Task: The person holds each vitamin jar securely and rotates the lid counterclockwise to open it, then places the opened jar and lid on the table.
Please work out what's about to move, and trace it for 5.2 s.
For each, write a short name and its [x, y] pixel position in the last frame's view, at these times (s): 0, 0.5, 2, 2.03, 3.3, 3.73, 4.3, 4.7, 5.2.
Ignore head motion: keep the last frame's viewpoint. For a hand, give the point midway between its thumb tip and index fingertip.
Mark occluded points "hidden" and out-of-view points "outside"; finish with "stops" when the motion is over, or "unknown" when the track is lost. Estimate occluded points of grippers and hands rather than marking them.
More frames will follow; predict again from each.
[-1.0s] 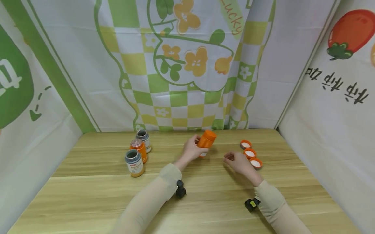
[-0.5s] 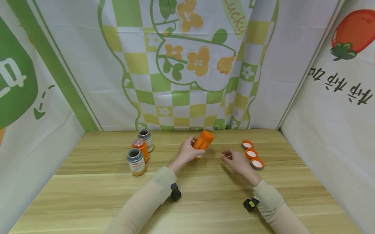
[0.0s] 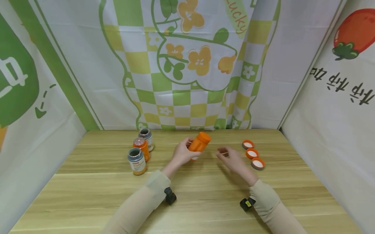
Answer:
orange vitamin jar: [197, 147] [196, 149] [199, 159] stops
orange jar lid: [204, 138] [204, 142] [210, 153] stops
left hand: [193, 147] [192, 150] [195, 160] stops
right hand: [212, 150] [206, 145] [199, 147] [199, 147] stops

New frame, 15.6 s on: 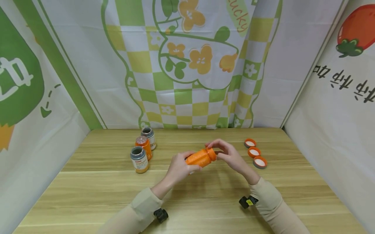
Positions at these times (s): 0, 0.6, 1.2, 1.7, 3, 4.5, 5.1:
right hand: [206, 150] [203, 143] [203, 143] [202, 146] [204, 152] stops

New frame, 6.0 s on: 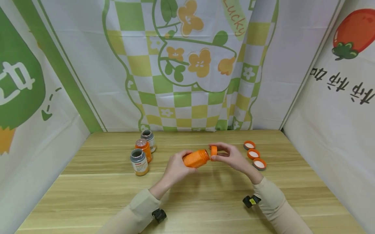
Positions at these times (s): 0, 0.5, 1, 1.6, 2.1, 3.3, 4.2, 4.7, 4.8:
orange vitamin jar: [195, 159] [193, 158] [188, 158] [182, 159] [178, 160] [164, 166] [155, 168] [151, 170] [150, 170]
orange jar lid: [214, 153] [215, 154] [218, 157] [221, 158] [225, 162] [238, 171] [250, 172] [255, 173] [255, 173]
left hand: [191, 161] [188, 160] [184, 160] [180, 160] [175, 161] [163, 164] [154, 167] [149, 169] [148, 170]
right hand: [205, 150] [207, 152] [211, 156] [215, 157] [217, 159] [228, 169] [240, 170] [245, 171] [245, 172]

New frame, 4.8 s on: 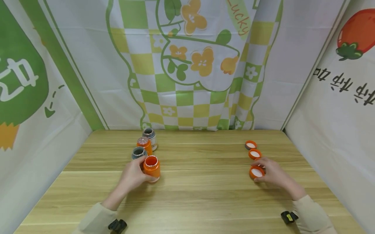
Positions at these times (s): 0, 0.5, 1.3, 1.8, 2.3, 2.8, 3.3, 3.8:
orange vitamin jar: [152, 168] [149, 171] [142, 174] [138, 173] [137, 173] stops
orange jar lid: [257, 173] [260, 173] [264, 175] stops
left hand: [150, 168] [146, 169] [141, 173] [136, 173] [134, 172] [132, 174] [130, 180] [132, 188]
right hand: [247, 171] [249, 172] [254, 173] [255, 174] [256, 175] [257, 175] [257, 173] [266, 178]

